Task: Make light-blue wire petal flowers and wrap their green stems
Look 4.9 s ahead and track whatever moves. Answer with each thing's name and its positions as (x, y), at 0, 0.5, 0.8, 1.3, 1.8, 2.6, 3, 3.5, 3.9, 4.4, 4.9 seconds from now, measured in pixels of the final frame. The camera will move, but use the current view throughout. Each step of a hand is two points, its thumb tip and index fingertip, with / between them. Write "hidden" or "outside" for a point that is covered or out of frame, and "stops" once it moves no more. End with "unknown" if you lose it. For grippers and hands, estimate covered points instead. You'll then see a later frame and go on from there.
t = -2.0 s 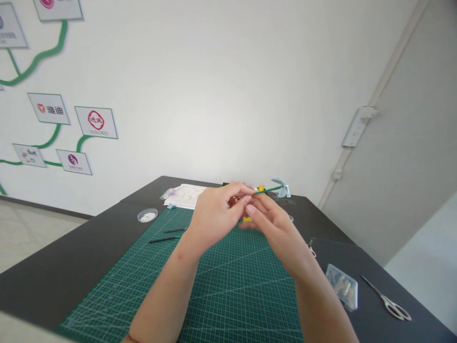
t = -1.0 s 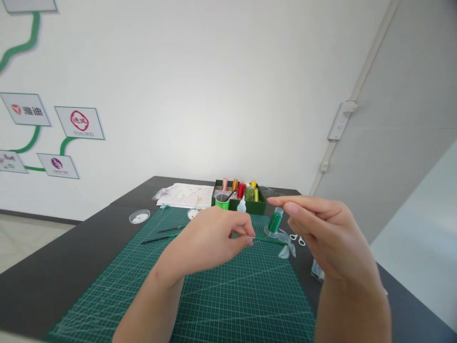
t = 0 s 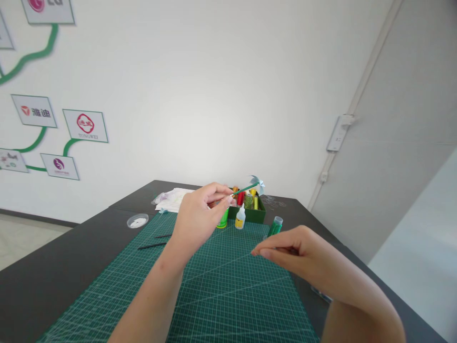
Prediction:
light-blue petal flower with green stem: (248, 188) (250, 210) (264, 248) (283, 267) (281, 259) (252, 181) (245, 178) (263, 192) (269, 194) stops
left hand: (230, 198)/(233, 197) (234, 213)/(236, 218) (243, 245)/(244, 251) (255, 260)/(256, 269) (250, 256)/(255, 268) (229, 197)/(235, 189) (225, 195)/(232, 187) (241, 206)/(251, 201) (246, 210)/(257, 202) stops
right hand: (259, 251)/(253, 261) (285, 278)/(271, 288) (291, 218)/(277, 218) (271, 199)/(261, 200) (282, 196)/(272, 191) (258, 216)/(248, 219) (288, 193)/(280, 203) (284, 207)/(275, 186) (253, 210)/(240, 194) (262, 203)/(259, 197) (258, 203)/(256, 203)

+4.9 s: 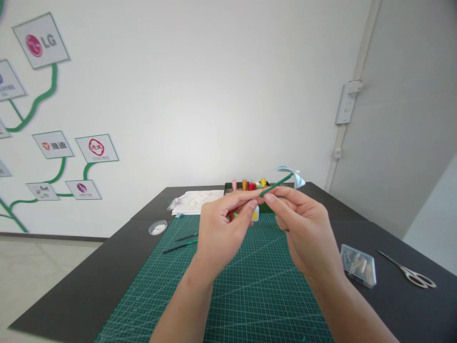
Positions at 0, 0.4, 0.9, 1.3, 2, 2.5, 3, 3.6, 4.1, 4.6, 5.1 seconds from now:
light-blue petal flower with green stem: (277, 184) (277, 183) (266, 178) (256, 186) (296, 250) (314, 249) (254, 175) (245, 170) (254, 169) (267, 174) (263, 184)
left hand: (256, 202)/(266, 190) (256, 200)/(263, 189) (247, 197)/(254, 186) (239, 198)/(245, 193) (270, 245)/(276, 251) (276, 243)/(280, 248) (238, 192)/(240, 191) (234, 188)/(238, 180) (245, 187)/(248, 177) (254, 193)/(257, 181) (248, 196)/(252, 196)
right hand: (264, 193)/(263, 193) (262, 195)/(258, 197) (261, 200)/(251, 198) (270, 210)/(259, 217) (303, 199)/(286, 199) (283, 189)/(270, 184) (263, 205)/(256, 207) (277, 216)/(270, 216) (312, 185)/(323, 157) (255, 197)/(247, 188) (267, 213)/(252, 214)

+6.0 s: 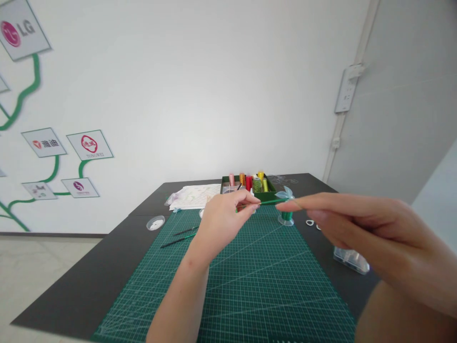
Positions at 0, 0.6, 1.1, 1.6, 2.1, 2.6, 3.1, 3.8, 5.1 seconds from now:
light-blue petal flower with green stem: (272, 202) (293, 234) (298, 239) (233, 156) (252, 165) (263, 170) (256, 177) (249, 175) (247, 169)
left hand: (256, 206)/(260, 208) (266, 229)/(272, 236) (270, 232)/(275, 239) (225, 176)/(228, 168) (249, 181)/(249, 175) (259, 184)/(259, 182) (252, 187)/(255, 187) (245, 185)/(245, 189) (246, 183)/(249, 181)
right hand: (309, 211)/(282, 211) (294, 178)/(274, 175) (286, 182)/(270, 180) (273, 197)/(254, 201) (258, 177)/(250, 170) (250, 179)/(245, 178) (249, 183)/(244, 185) (248, 185)/(245, 184) (255, 182)/(251, 185)

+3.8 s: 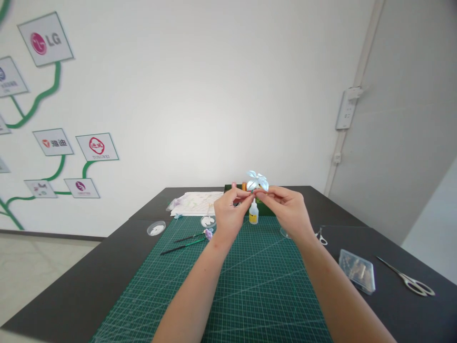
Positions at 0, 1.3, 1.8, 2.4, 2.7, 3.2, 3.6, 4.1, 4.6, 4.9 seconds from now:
light-blue petal flower with green stem: (256, 185) (255, 179) (264, 185) (296, 249) (291, 246) (293, 257) (305, 262) (313, 299) (271, 206) (273, 204)
left hand: (252, 195)/(252, 198) (253, 193)/(256, 190) (255, 198)/(258, 201) (265, 244)/(272, 256) (263, 242)/(270, 259) (263, 250)/(265, 273) (268, 252)/(273, 271) (273, 278)/(277, 298) (255, 214)/(254, 231) (254, 210)/(252, 234)
right hand: (256, 194)/(253, 194) (263, 192)/(258, 195) (261, 202)/(255, 204) (280, 198)/(270, 197) (275, 199)/(269, 193) (284, 205)/(283, 196) (280, 202)/(274, 196) (279, 206)/(272, 210) (286, 254)/(276, 273) (268, 219)/(271, 238)

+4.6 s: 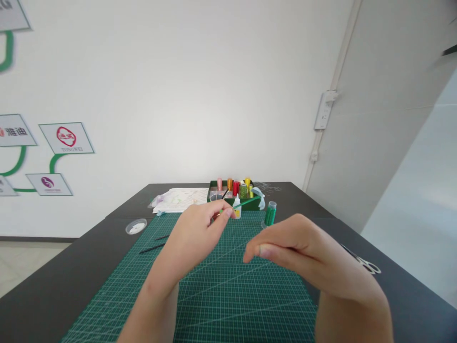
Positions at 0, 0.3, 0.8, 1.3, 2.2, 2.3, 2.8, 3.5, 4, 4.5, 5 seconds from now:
light-blue petal flower with green stem: (246, 202) (246, 199) (280, 246) (251, 201) (226, 213) (224, 219) (232, 240) (234, 242) (224, 230) stops
left hand: (230, 210)/(229, 227) (227, 206)/(225, 229) (249, 234)/(243, 262) (220, 209)/(226, 223) (216, 219)/(221, 225) (217, 227)/(221, 233) (224, 246)/(228, 253) (225, 248)/(229, 254) (218, 237)/(221, 241) stops
right hand: (252, 248)/(244, 266) (242, 214)/(246, 232) (247, 195)/(232, 191) (237, 212)/(231, 224) (268, 249)/(256, 240) (253, 249)/(244, 242) (226, 259)/(221, 249) (230, 264)/(224, 250) (246, 246)/(244, 228) (242, 251)/(244, 233) (242, 249)/(244, 233)

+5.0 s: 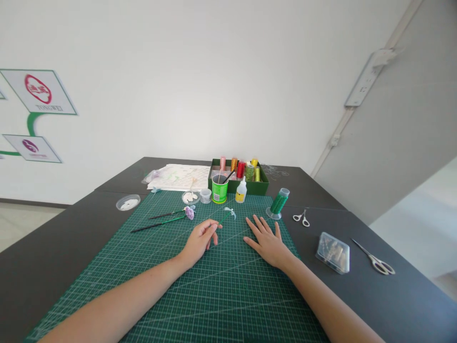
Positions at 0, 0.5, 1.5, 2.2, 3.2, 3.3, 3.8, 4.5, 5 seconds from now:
light-blue petal flower with green stem: (226, 217) (225, 217) (227, 218) (231, 219) (237, 223) (237, 224) (238, 231) (251, 254) (254, 258)
left hand: (218, 224)/(221, 229) (218, 224)/(221, 229) (219, 223)/(222, 230) (222, 226)/(226, 231) (227, 231)/(233, 235) (227, 232)/(232, 237) (227, 236)/(230, 239) (235, 254)/(238, 260) (238, 256)/(239, 263)
right hand: (244, 236)/(246, 219) (243, 236)/(246, 219) (243, 237)/(245, 221) (230, 241)/(224, 227) (226, 236)/(224, 235) (228, 236)/(225, 237) (233, 242)/(225, 250) (246, 227)/(237, 229) (246, 222)/(239, 225)

